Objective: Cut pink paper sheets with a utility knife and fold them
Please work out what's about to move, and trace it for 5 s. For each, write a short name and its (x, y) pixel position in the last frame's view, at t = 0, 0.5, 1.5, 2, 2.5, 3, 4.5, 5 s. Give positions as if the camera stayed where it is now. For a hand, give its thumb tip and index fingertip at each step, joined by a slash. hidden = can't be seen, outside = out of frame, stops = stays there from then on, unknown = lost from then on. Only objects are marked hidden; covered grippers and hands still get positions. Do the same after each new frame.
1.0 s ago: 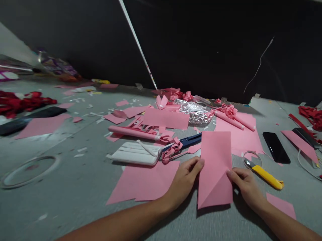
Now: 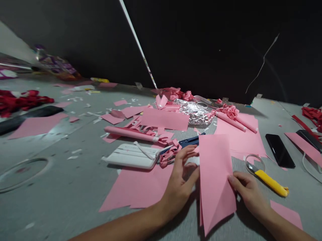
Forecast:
creased pink paper sheet: (216, 179) (212, 177) (222, 172) (218, 159) (224, 162) (221, 176) (221, 191) (241, 188)
left hand: (198, 164)/(200, 153) (203, 166)/(202, 182) (208, 170)/(208, 169) (203, 156)/(198, 156) (204, 157)/(201, 155) (192, 154)/(198, 157) (217, 172)/(214, 176) (212, 167)/(205, 179)
right hand: (228, 174)/(234, 193) (235, 178)/(231, 175) (238, 166)/(238, 173) (236, 161)/(242, 170) (240, 160)/(239, 162) (248, 161)/(243, 167) (224, 177)/(221, 179) unknown

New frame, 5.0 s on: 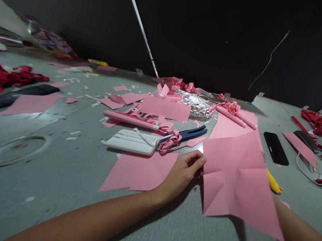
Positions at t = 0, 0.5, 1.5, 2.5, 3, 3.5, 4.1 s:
creased pink paper sheet: (237, 179) (225, 178) (230, 172) (222, 154) (222, 167) (225, 210) (215, 198)
left hand: (211, 158)/(203, 169) (208, 161)/(206, 157) (208, 160)/(211, 160) (203, 148)/(203, 145) (205, 154)/(204, 140) (216, 173)/(214, 148) (215, 169)/(213, 172)

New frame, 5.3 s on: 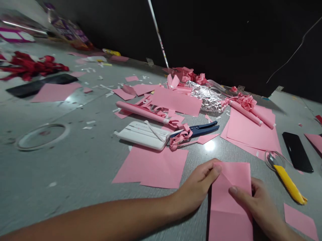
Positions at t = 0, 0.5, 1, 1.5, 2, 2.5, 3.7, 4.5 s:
creased pink paper sheet: (230, 206) (232, 205) (265, 185) (253, 205) (242, 191) (237, 186) (231, 172) (229, 161)
left hand: (225, 163)/(223, 178) (225, 160)/(223, 176) (266, 124)/(264, 146) (246, 132)/(240, 150) (239, 131)/(234, 148) (238, 128)/(231, 147) (228, 113)/(221, 134) (211, 98)/(207, 122)
right hand: (228, 187)/(226, 191) (230, 183)/(226, 185) (269, 163)/(256, 165) (300, 171)/(260, 167) (293, 153)/(267, 174) (285, 150)/(261, 167) (251, 156)/(247, 174) (242, 154)/(240, 173)

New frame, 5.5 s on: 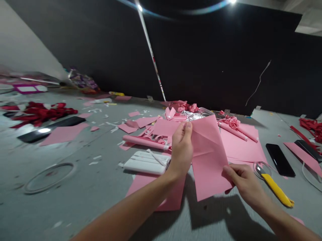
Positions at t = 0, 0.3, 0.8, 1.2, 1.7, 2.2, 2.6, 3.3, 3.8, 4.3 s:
creased pink paper sheet: (210, 156) (206, 151) (225, 160) (225, 175) (223, 175) (218, 174) (215, 173) (212, 170) (222, 182) (225, 183)
left hand: (190, 120)/(190, 133) (188, 119)/(191, 130) (208, 137)/(214, 144) (219, 171)/(223, 172) (215, 171)/(218, 180) (210, 169)/(212, 180) (208, 168)/(209, 178) (205, 166)/(205, 176) (212, 175)/(213, 188) (214, 177)/(216, 189)
right hand: (221, 166)/(225, 183) (219, 168)/(219, 184) (226, 175)/(225, 187) (224, 189)/(228, 204) (221, 191)/(224, 205) (227, 188)/(233, 210) (225, 192)/(231, 216) (223, 199)/(219, 220) (227, 195)/(238, 216) (231, 190)/(240, 213)

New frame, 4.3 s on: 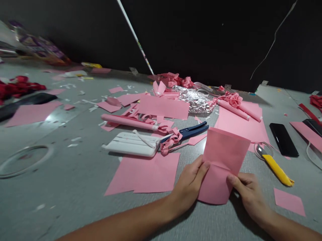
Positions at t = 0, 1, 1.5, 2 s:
creased pink paper sheet: (222, 166) (224, 176) (225, 182) (224, 184)
left hand: (210, 160)/(212, 170) (215, 166)/(216, 178) (216, 172)/(213, 186) (215, 174)/(209, 188)
right hand: (228, 174)/(236, 194) (235, 169)/(234, 188) (240, 163)/(237, 180) (244, 155)/(247, 172)

